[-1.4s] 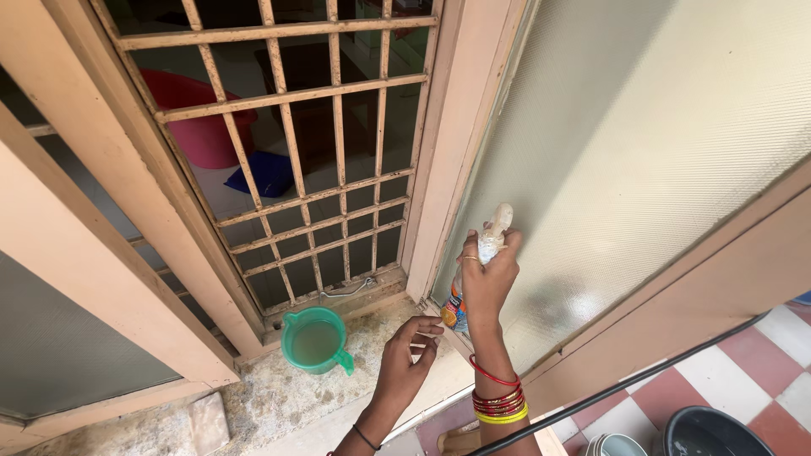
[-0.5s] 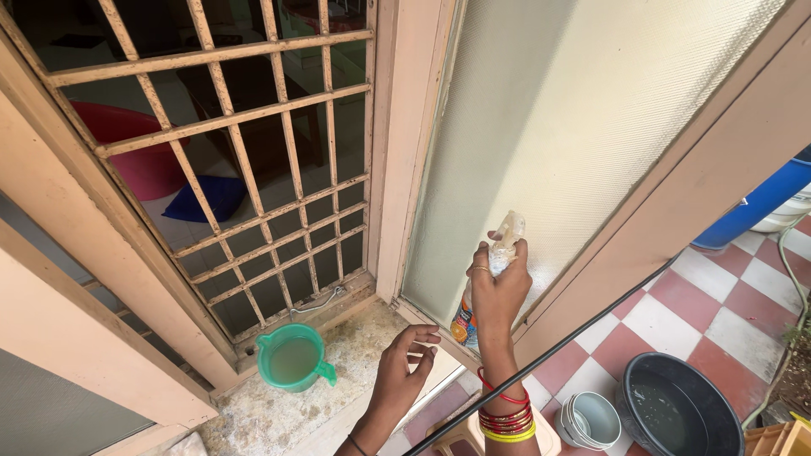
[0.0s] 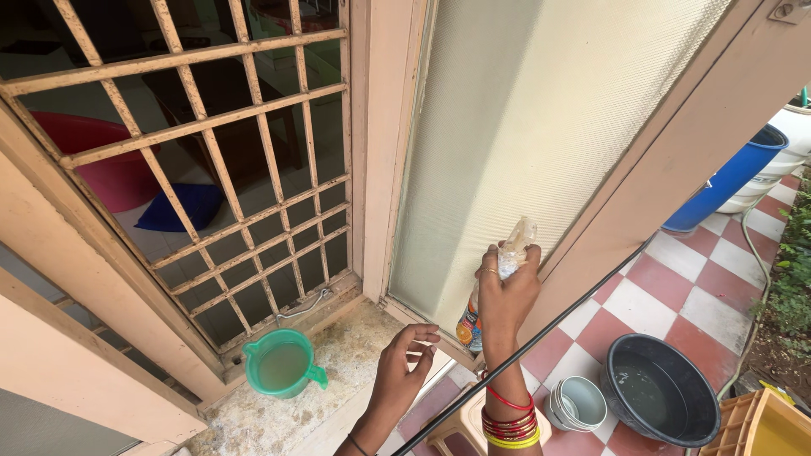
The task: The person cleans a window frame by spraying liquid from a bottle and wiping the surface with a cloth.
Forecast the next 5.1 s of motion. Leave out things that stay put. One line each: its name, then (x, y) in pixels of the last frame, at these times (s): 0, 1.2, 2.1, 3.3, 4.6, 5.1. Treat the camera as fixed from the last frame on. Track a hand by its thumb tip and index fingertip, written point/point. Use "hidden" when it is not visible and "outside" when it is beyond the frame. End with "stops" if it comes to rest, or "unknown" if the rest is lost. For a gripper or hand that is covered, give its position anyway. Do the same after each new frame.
Minute Maid spray bottle: (494, 288) (510, 262) (468, 247) (421, 205) (428, 176) (467, 188)
left hand: (433, 351)/(435, 330) (435, 350)/(437, 325) (432, 320)/(432, 292) (410, 320)/(406, 290) (414, 329)/(414, 303) (424, 332)/(426, 310)
right hand: (493, 246)/(505, 246) (507, 225)/(523, 212) (456, 207)/(467, 193) (402, 167)/(416, 157) (416, 132)/(426, 125) (460, 143)/(472, 136)

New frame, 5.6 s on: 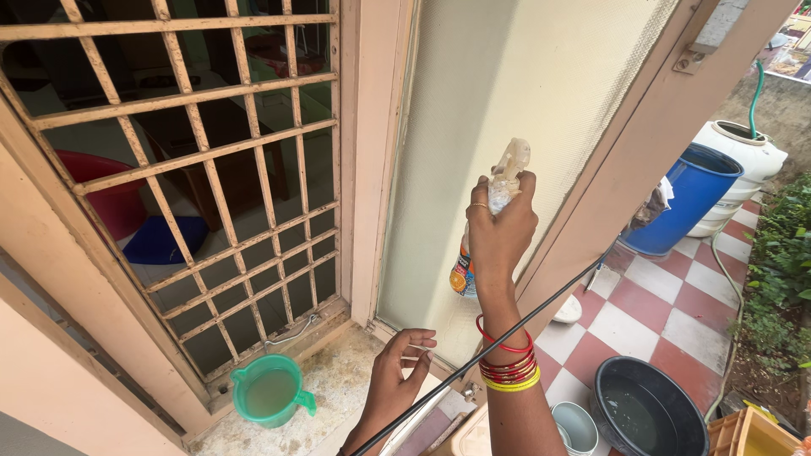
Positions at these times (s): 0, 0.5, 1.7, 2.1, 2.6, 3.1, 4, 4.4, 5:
Minute Maid spray bottle: (488, 224) (522, 228) (541, 216) (518, 213) (476, 233) (472, 223) (476, 199) (480, 196) (455, 182)
left hand: (430, 356)/(433, 335) (439, 363)/(442, 342) (441, 358)/(445, 341) (452, 291)/(449, 262) (508, 186)/(478, 145) (461, 237)/(446, 180) (506, 181)/(465, 146) (544, 158)/(518, 123) (500, 125)/(479, 126)
right hand: (482, 183)/(497, 179) (525, 185)/(547, 179) (544, 170)/(566, 153) (518, 160)/(541, 161) (455, 190)/(533, 149) (447, 180)/(526, 150) (444, 257)/(481, 226) (450, 258)/(483, 227) (430, 244)/(458, 217)

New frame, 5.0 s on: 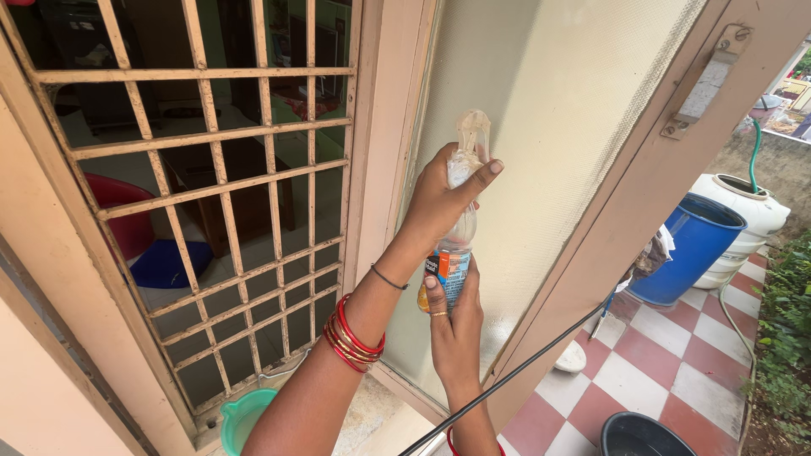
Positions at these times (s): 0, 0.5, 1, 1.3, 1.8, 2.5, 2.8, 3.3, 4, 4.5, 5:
Minute Maid spray bottle: (457, 218) (417, 197) (403, 181) (393, 176) (378, 176) (366, 175) (367, 177) (374, 158) (383, 144) (386, 141) (418, 134)
left hand: (500, 167)/(481, 168) (453, 136)/(436, 136) (435, 121)/(424, 123) (427, 120)/(418, 108) (400, 116)/(392, 113) (394, 118)/(380, 118) (390, 109)/(381, 114) (393, 99)/(375, 97) (406, 75)/(388, 71) (405, 57)/(389, 72) (460, 62)/(429, 62)
right hand: (432, 277)/(460, 252) (410, 253)/(427, 227) (404, 237)/(415, 211) (400, 227)/(395, 210) (393, 223)/(382, 214) (390, 216)/(370, 210) (400, 210)/(371, 218) (374, 228)/(395, 199) (405, 208)/(399, 191) (417, 202)/(396, 191) (443, 204)/(419, 187)

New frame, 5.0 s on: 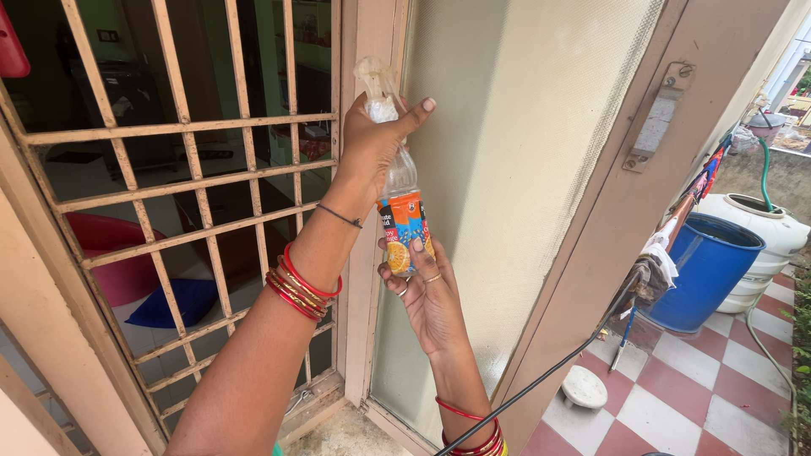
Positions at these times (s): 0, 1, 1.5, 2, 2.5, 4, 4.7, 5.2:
Minute Maid spray bottle: (395, 174) (503, 168) (533, 172) (543, 175) (551, 167) (479, 132) (443, 91) (425, 66)
left hand: (433, 103)/(405, 105) (573, 136)/(548, 92) (583, 148)/(575, 117) (621, 151)/(617, 103) (620, 140)/(626, 92) (540, 44)/(516, 51) (493, 6)/(463, 7) outside
right hand: (421, 242)/(400, 226) (498, 255)/(476, 227) (526, 264)/(500, 233) (534, 272)/(506, 238) (544, 263)/(512, 232) (508, 220)/(446, 199) (462, 449)/(455, 415) (436, 318)/(428, 287)

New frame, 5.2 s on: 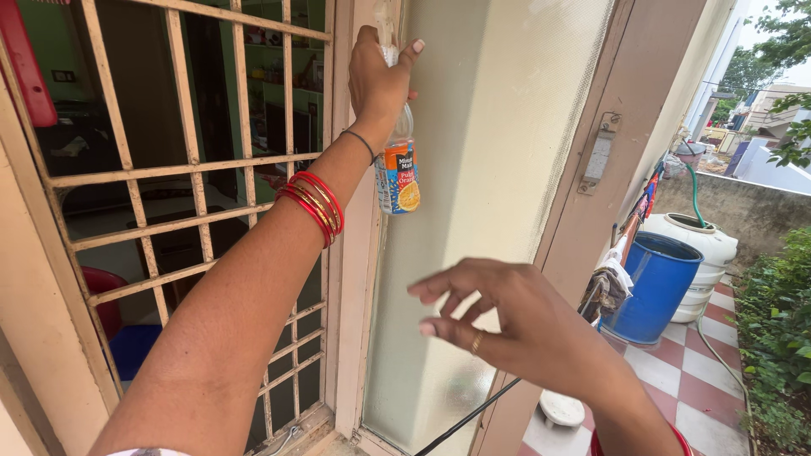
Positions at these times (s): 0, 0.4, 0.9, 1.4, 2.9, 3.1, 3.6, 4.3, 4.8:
Minute Maid spray bottle: (394, 114) (382, 122) (363, 106) (364, 113) (347, 105) (348, 89) (368, 77) (444, 68) (499, 66)
left hand: (423, 42)/(389, 48) (407, 46)/(369, 28) (291, 4)/outside (246, 12)/(286, 51) (238, 87)/(256, 99) (273, 113)/(278, 118) (349, 149)/(351, 151) (436, 178)/(434, 176) (484, 190)/(481, 188)
right hand: (428, 334)/(417, 307) (387, 127)/(425, 55) (353, 51)/(392, 22) (358, 32)/(356, 36) (312, 32)/(327, 62) (305, 18)/(326, 48) (322, 8)/(340, 33) outside/(428, 25) outside/(495, 18)

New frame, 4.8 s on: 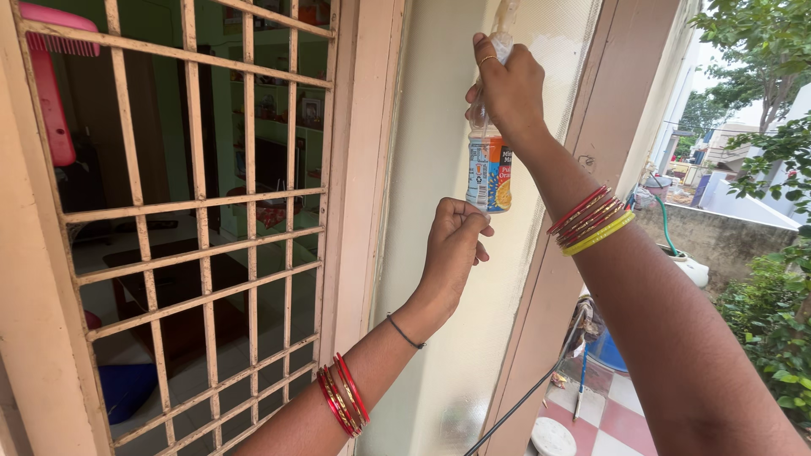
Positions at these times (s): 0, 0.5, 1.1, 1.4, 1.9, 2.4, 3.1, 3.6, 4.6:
Minute Maid spray bottle: (492, 109) (544, 114) (582, 83) (574, 67) (570, 45) (567, 46) (491, 34) (435, 24) outside
left hand: (482, 220)/(478, 218) (512, 225)/(510, 224) (530, 223)/(526, 224) (522, 221)/(519, 223) (509, 217)/(505, 218) (500, 213)/(496, 216) (463, 203)/(460, 204) (432, 204)/(429, 205) (376, 192)/(376, 195)
right hand: (479, 36)/(487, 68) (540, 35)/(551, 65) outside/(608, 25) outside/(609, 4) outside outside outside outside outside

